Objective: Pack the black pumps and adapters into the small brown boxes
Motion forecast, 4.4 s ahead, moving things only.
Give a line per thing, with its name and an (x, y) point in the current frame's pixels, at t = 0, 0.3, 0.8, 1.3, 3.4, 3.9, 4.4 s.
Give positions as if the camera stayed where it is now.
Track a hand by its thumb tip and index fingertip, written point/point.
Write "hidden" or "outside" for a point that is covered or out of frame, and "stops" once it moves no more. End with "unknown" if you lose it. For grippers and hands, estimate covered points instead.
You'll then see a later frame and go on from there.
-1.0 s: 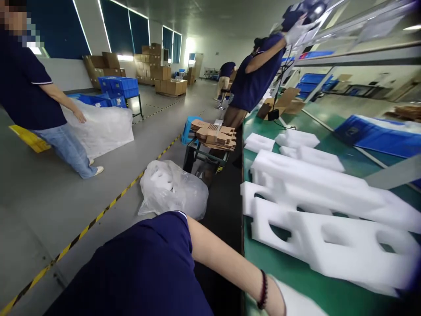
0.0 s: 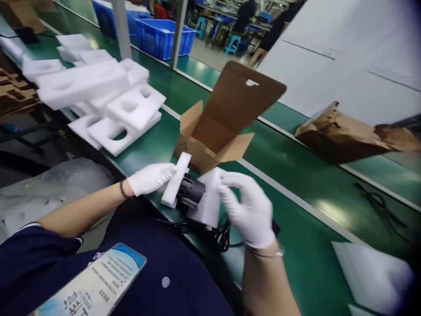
black pump: (191, 192) (194, 202) (193, 199) (193, 185) (211, 110) (208, 118) (206, 120)
black power adapter with cord: (274, 228) (274, 228) (274, 228) (274, 228) (274, 228) (274, 228) (165, 160)
white foam insert: hidden (179, 171) (176, 181) (173, 185) (197, 101) (192, 110) (194, 113)
white foam insert: (209, 197) (218, 198) (217, 203) (227, 185) (228, 113) (223, 122) (220, 124)
right hand: (213, 190)/(216, 191) (219, 251)/(221, 247) (310, 192)/(235, 187) (178, 196)/(198, 188) (229, 109)/(233, 112) (217, 131)/(219, 124) (171, 187)/(169, 183)

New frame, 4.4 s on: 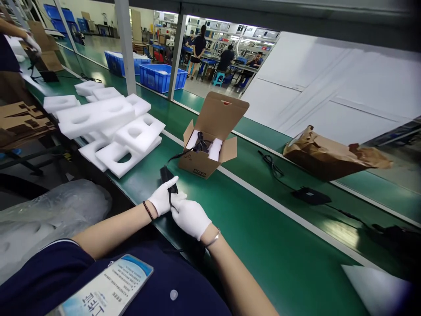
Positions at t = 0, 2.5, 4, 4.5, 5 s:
small brown cardboard box: (206, 147) (206, 147) (206, 147) (206, 147) (216, 170)
black power adapter with cord: (169, 182) (231, 162) hidden (207, 166) hidden
left hand: (178, 179)/(179, 187) (221, 158)/(226, 159) unknown
right hand: (174, 208)/(171, 203) (253, 172)/(261, 177) unknown

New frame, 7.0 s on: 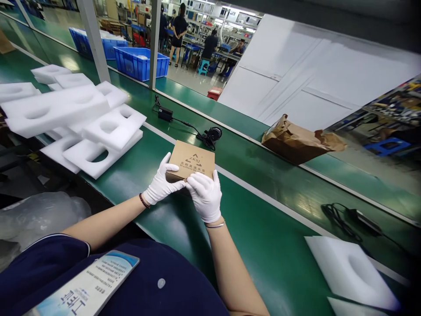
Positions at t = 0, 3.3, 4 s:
small brown cardboard box: (190, 167) (236, 127) (236, 127)
small brown cardboard box: hidden (248, 268) (247, 249)
left hand: (184, 184)/(175, 170) (255, 254)/(236, 227) (221, 276)/(247, 250)
right hand: (189, 183)/(187, 180) (254, 252)/(249, 233) (243, 298)/(267, 259)

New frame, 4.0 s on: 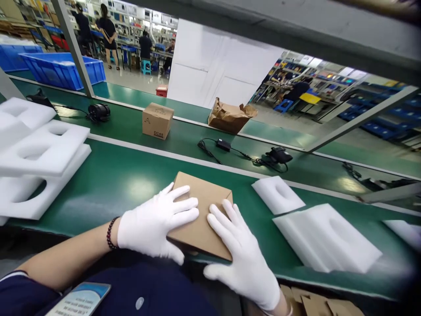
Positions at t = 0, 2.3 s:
small brown cardboard box: (199, 215) (169, 154)
left hand: (185, 248)/(198, 216) (89, 155)/(75, 139)
right hand: (207, 256)/(211, 215) (188, 168)/(185, 160)

